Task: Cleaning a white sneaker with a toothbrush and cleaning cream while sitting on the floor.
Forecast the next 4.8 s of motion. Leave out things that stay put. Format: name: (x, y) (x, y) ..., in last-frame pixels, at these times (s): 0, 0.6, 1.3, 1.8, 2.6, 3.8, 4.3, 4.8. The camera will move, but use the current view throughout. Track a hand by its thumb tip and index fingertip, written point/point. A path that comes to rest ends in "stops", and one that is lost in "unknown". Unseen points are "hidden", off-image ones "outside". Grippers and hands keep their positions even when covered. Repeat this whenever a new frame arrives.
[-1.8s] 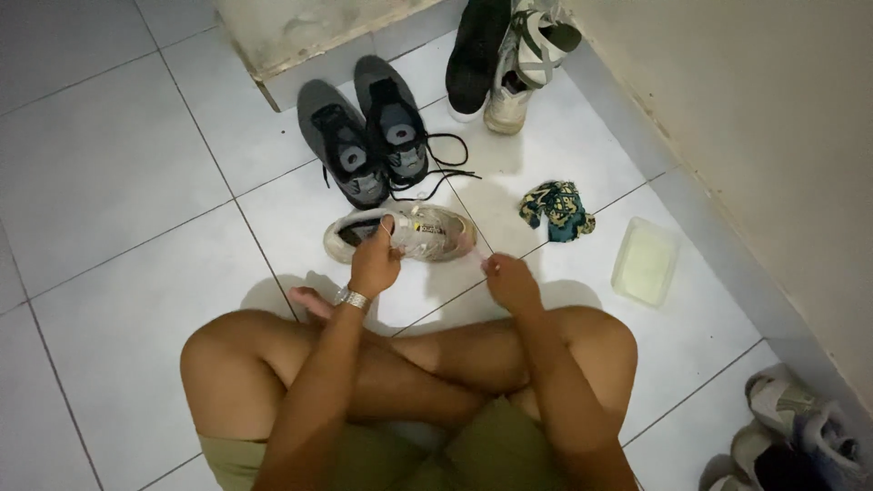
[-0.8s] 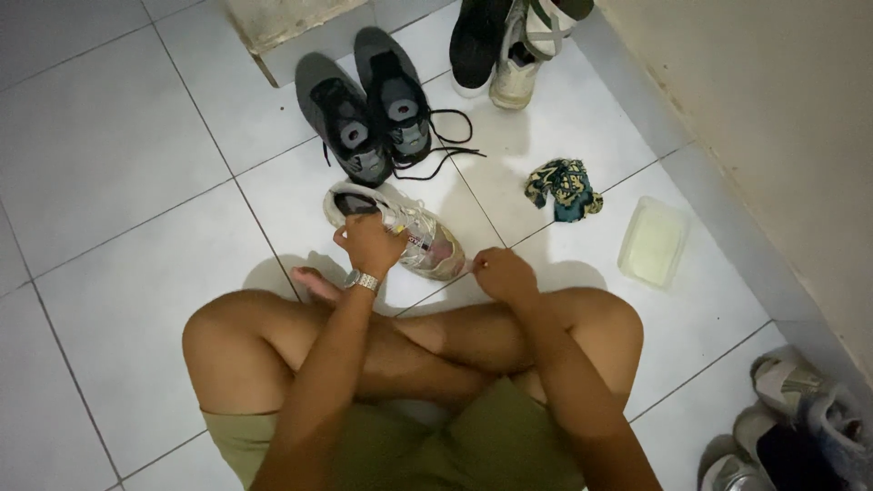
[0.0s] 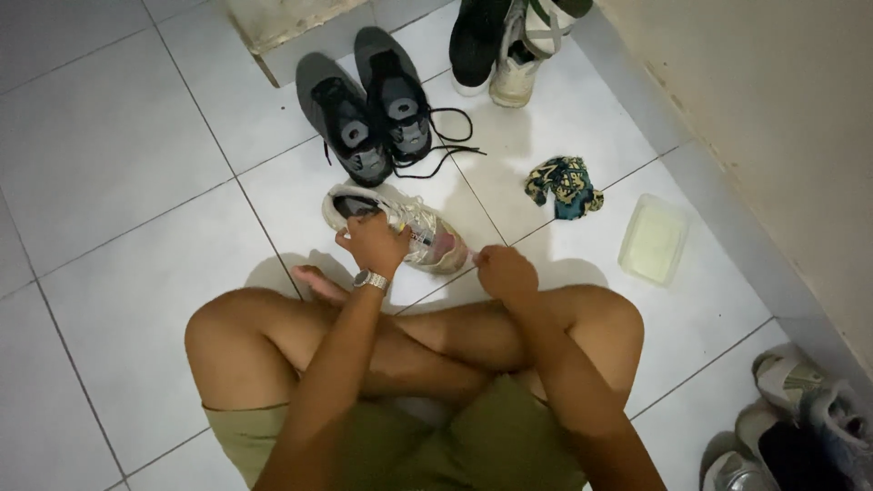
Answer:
pink toothbrush: (467, 254) (462, 263) (467, 247) (465, 250) (459, 256) (463, 231) (465, 245) (462, 251)

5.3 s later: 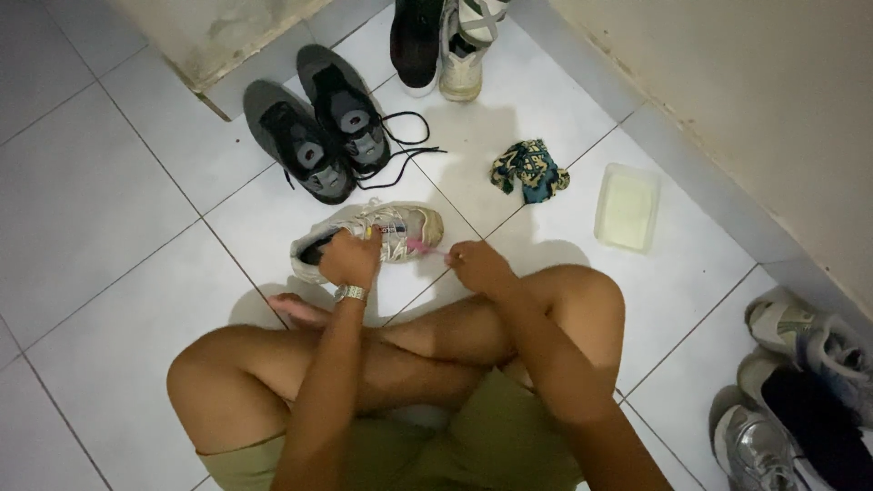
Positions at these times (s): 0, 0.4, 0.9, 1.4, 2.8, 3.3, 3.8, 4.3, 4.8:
white sneaker: (368, 240) (359, 237) (360, 236) (360, 236) (354, 236) (329, 236) (326, 215) stops
pink toothbrush: (436, 251) (442, 242) (446, 242) (453, 239) (429, 253) (434, 249) (419, 263) (423, 253) (427, 253)
left hand: (374, 231)/(355, 243) (368, 229)/(348, 240) (369, 227)/(348, 242) (365, 226)/(347, 235) (361, 242)/(347, 254) (348, 241)/(319, 240) (351, 205)/(302, 221) (352, 226)/(327, 210) (357, 225)/(329, 216)
right hand: (453, 254)/(452, 259) (453, 247)/(457, 252) (457, 247)/(460, 252) (466, 242)/(468, 247) (448, 260)/(452, 269) (453, 259)/(455, 266) (435, 269)/(439, 276) stops

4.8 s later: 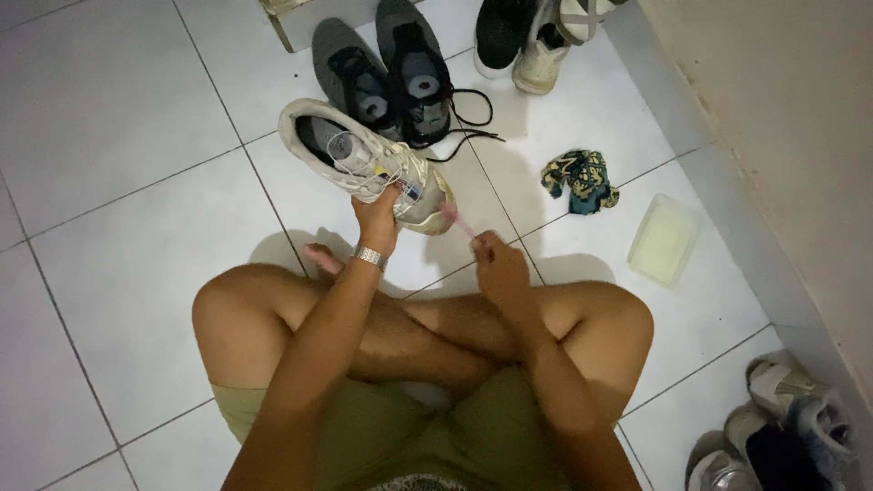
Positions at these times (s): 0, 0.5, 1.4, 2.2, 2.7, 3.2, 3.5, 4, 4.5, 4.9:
white sneaker: (367, 165) (369, 168) (364, 169) (373, 172) (377, 174) (387, 178) (384, 178) (385, 178) (385, 179) (389, 184)
pink toothbrush: (465, 229) (471, 228) (450, 247) (458, 240) (459, 243) (466, 241) (468, 235) (460, 241) (462, 238) (449, 255)
left hand: (400, 185)/(372, 170) (404, 188)/(377, 166) (396, 183)/(372, 166) (400, 188)/(377, 170) (397, 190)/(382, 169) (399, 200)/(391, 177) (395, 199)/(389, 178) (401, 199)/(390, 173) (398, 204)/(389, 177) (386, 209)/(387, 192)
right hand: (476, 244)/(475, 251) (479, 239)/(479, 251) (460, 253)/(462, 265) (468, 250)/(466, 259) (471, 252)/(466, 262) (472, 251)/(470, 262) (477, 248)/(474, 259) (470, 253)/(469, 263) (474, 251)/(470, 259) (460, 263)/(461, 271)

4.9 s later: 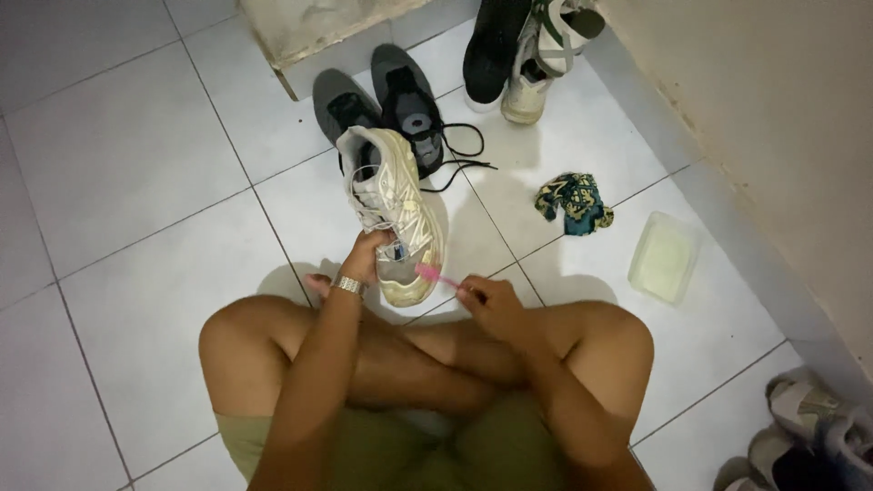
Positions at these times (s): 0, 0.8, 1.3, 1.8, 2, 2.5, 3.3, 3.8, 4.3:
white sneaker: (391, 215) (396, 218) (390, 215) (389, 213) (386, 212) (394, 214) (396, 209) (383, 200) (369, 202)
pink toothbrush: (449, 282) (453, 284) (451, 286) (449, 280) (456, 270) (458, 258) (461, 257) (453, 266) (448, 270)
left hand: (390, 240)/(390, 224) (389, 240)/(392, 238) (388, 236)/(391, 232) (384, 233)/(388, 230) (380, 234)/(386, 231) (400, 265)/(395, 241) (394, 244)/(395, 237) (384, 221)/(385, 210) (386, 212)/(369, 201)
right hand: (459, 289)/(461, 297) (459, 294)/(459, 303) (455, 295)/(457, 303) (456, 287)/(460, 300) (464, 278)/(465, 290) (465, 268)/(465, 281) (468, 265)/(470, 280) (460, 277)/(463, 288) (454, 281)/(462, 293)

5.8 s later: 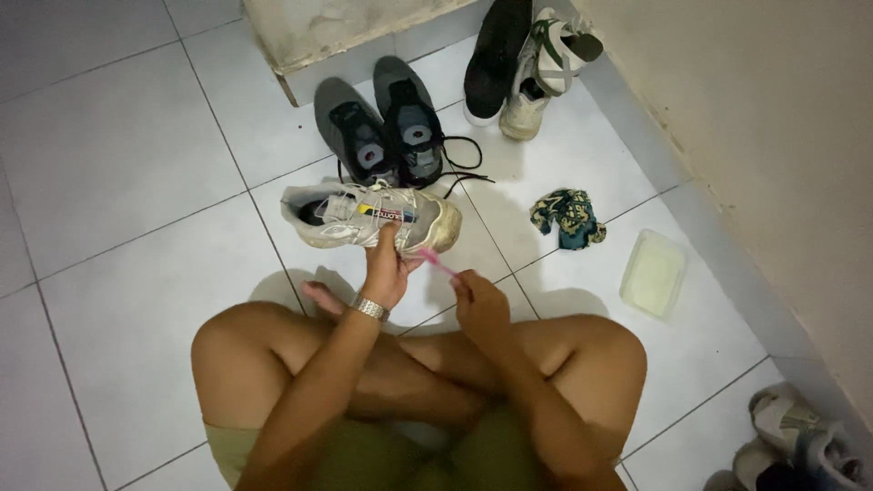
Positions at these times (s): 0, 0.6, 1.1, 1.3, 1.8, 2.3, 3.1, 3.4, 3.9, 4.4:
pink toothbrush: (446, 269) (447, 272) (442, 269) (460, 263) (470, 256) (458, 260) (449, 264) (447, 267) (445, 264) (452, 264)
left hand: (398, 222)/(393, 217) (406, 232)/(406, 228) (406, 233)/(406, 232) (410, 229)/(407, 220) (407, 229)/(388, 215) (403, 226)/(380, 211) (387, 228)/(376, 222) (401, 231)/(395, 227) (401, 228)/(393, 224) (395, 234)/(374, 220)
right hand: (453, 279)/(457, 288) (452, 280)/(456, 292) (454, 282)/(455, 285) (467, 274)/(467, 286) (475, 266)/(471, 279) (467, 270)/(465, 282) (456, 277)/(460, 285) (452, 277)/(457, 286) (451, 277)/(457, 288) (458, 272)/(461, 284)

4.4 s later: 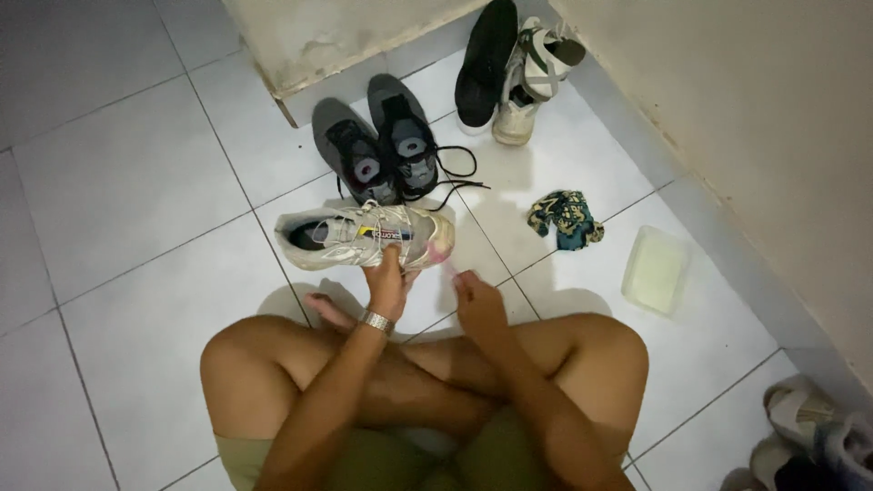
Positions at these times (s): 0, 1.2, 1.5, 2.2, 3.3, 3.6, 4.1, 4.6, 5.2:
white sneaker: (366, 237) (358, 227) (358, 229) (365, 227) (364, 224) stops
pink toothbrush: (452, 270) (456, 267) (439, 288) (461, 269) (445, 291) (453, 277) (462, 270) (450, 279) (457, 272)
left hand: (396, 244)/(375, 231) (394, 248)/(362, 228) (387, 246)/(360, 227) (398, 253)/(371, 227) (396, 250)/(368, 227) (396, 248)/(366, 224) (402, 248)/(365, 224) (409, 251)/(386, 245) (413, 264)/(381, 231)
right hand: (457, 278)/(461, 290) (466, 279)/(464, 291) (450, 297)/(453, 306) (470, 279)/(469, 292) (455, 302)/(458, 308) (463, 288)/(464, 296) (472, 279)/(468, 291) (461, 285)/(461, 299) (465, 282)/(462, 296)

